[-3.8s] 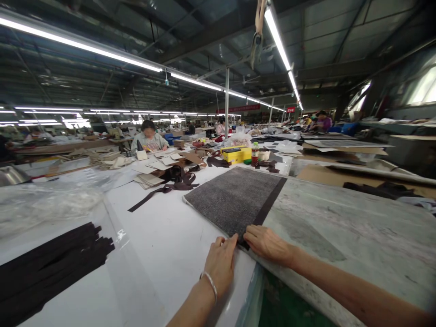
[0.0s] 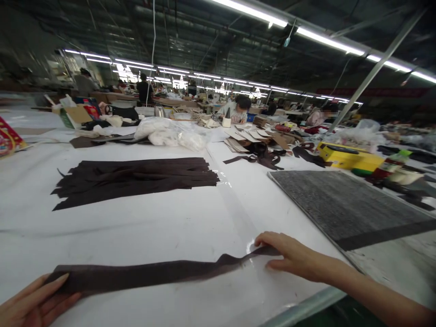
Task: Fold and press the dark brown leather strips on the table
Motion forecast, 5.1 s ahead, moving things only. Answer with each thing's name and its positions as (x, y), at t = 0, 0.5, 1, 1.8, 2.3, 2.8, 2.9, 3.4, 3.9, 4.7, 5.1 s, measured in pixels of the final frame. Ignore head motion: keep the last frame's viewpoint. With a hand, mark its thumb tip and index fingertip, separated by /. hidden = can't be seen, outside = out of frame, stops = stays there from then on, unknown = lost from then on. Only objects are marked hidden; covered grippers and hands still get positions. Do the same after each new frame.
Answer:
dark brown leather strip: (170, 271) (183, 269) (160, 282) (147, 281) (142, 283) (142, 284) (141, 283) (141, 284) (166, 273) (176, 270) (185, 266)
right hand: (274, 262)/(257, 249) (296, 249)/(283, 255) (202, 234)/(192, 229) (78, 302)/(60, 312) (79, 302)/(55, 317) (76, 317)/(52, 324) (74, 320)/(50, 325) (87, 303)/(42, 308) (100, 301)/(88, 313) (110, 301)/(98, 308) (133, 292)/(123, 305)

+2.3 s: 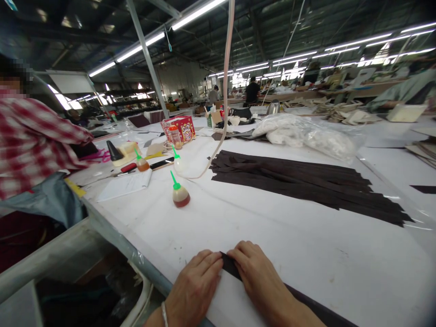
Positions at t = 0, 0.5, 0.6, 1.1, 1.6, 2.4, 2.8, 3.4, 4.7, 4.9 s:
dark brown leather strip: (300, 298) (300, 299) (299, 298) (303, 300) (338, 317) outside outside outside outside outside
left hand: (216, 274)/(226, 263) (216, 274)/(227, 262) (215, 274)/(229, 264) (212, 270)/(225, 265) (221, 267)/(238, 258) (223, 270)/(243, 260) (226, 273)/(244, 264) (258, 287)/(280, 280) outside/(359, 326) outside
right hand: (237, 261)/(226, 259) (235, 270)/(226, 263) (235, 272)/(225, 262) (244, 267)/(222, 247) (253, 275)/(246, 277) (264, 284)/(255, 281) (287, 297)/(279, 301) (315, 315)/(303, 313) outside outside

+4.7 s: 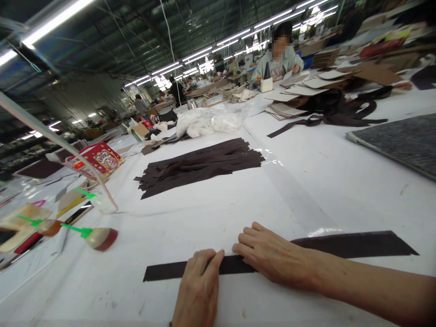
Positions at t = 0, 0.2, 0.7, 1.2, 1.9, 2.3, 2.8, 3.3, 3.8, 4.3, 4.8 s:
dark brown leather strip: (283, 252) (283, 251) (284, 249) (283, 248) (281, 253) (268, 258) (266, 259) (261, 259) (252, 263) (252, 263) (261, 263)
left hand: (209, 271)/(222, 253) (212, 277)/(225, 258) (214, 290)/(227, 269) (205, 272)/(219, 257) (200, 279)/(226, 252) (203, 271)/(228, 253) (241, 275)/(259, 253) (239, 269)/(268, 250) (279, 268)/(298, 253) (280, 265)/(310, 247) (303, 259)/(329, 252)
right hand: (246, 255)/(246, 261) (244, 260)/(245, 260) (230, 250)/(235, 253) (242, 253)/(240, 263) (252, 258)/(257, 266) (270, 256)/(274, 264) (282, 256)/(282, 260) (310, 256)/(303, 258) (321, 257)/(320, 261) (361, 255)/(358, 260) (386, 253)/(374, 256)

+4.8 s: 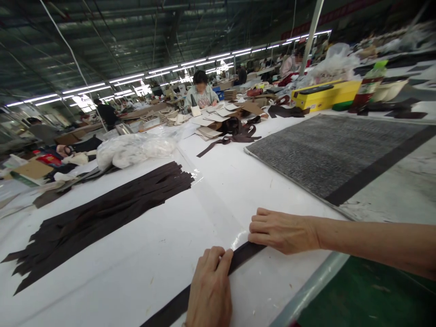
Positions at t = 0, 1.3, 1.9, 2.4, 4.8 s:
dark brown leather strip: (181, 303) (200, 288) (208, 282) (179, 301) (113, 207)
left hand: (218, 273)/(235, 254) (236, 261)/(254, 237) (245, 256)/(263, 232) (242, 282)/(246, 249) (47, 248)/(50, 240)
right hand: (261, 239)/(258, 243) (273, 234)/(266, 236) (289, 229)/(276, 229) (292, 230)/(268, 230) (160, 185)/(149, 183)

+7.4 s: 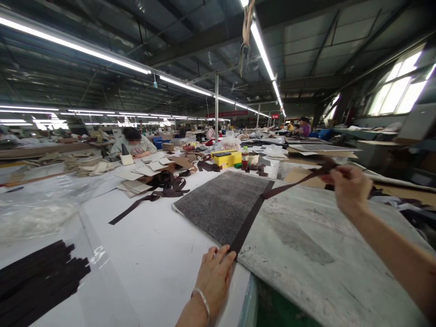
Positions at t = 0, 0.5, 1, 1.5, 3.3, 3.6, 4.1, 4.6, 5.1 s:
dark brown leather strip: (290, 186) (297, 164) (272, 167) (237, 262) outside outside outside outside outside
left hand: (226, 268)/(236, 254) (227, 270)/(236, 255) (220, 267)/(227, 258) outside unknown
right hand: (330, 171)/(330, 169) (327, 137)/(329, 135) (259, 163)/(261, 162) outside unknown

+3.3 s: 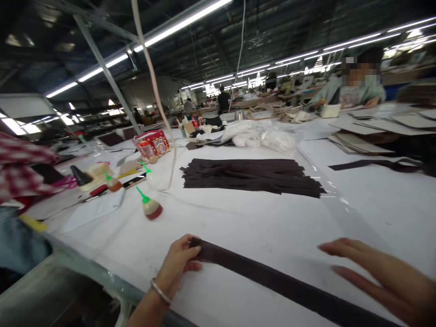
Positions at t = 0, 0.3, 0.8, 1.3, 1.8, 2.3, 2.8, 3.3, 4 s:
dark brown leather strip: (279, 282) (259, 270) (246, 264) (243, 263) (242, 263) (241, 261) (246, 263) (266, 272) (272, 277)
left hand: (205, 244)/(200, 242) (198, 249)/(198, 247) (186, 263)/(197, 251) (182, 262)/(191, 250) (183, 260)/(190, 249) (178, 259)/(187, 248) (180, 257)/(190, 258) (188, 256)/(201, 248) (186, 261)/(207, 250)
right hand: (302, 258)/(290, 245) (211, 251)/(205, 245) (204, 248)/(197, 247) (205, 246)/(194, 246) (205, 252)/(194, 252) (204, 254)/(191, 246) (209, 252)/(195, 242) (216, 256)/(212, 261) (226, 263)/(220, 262)

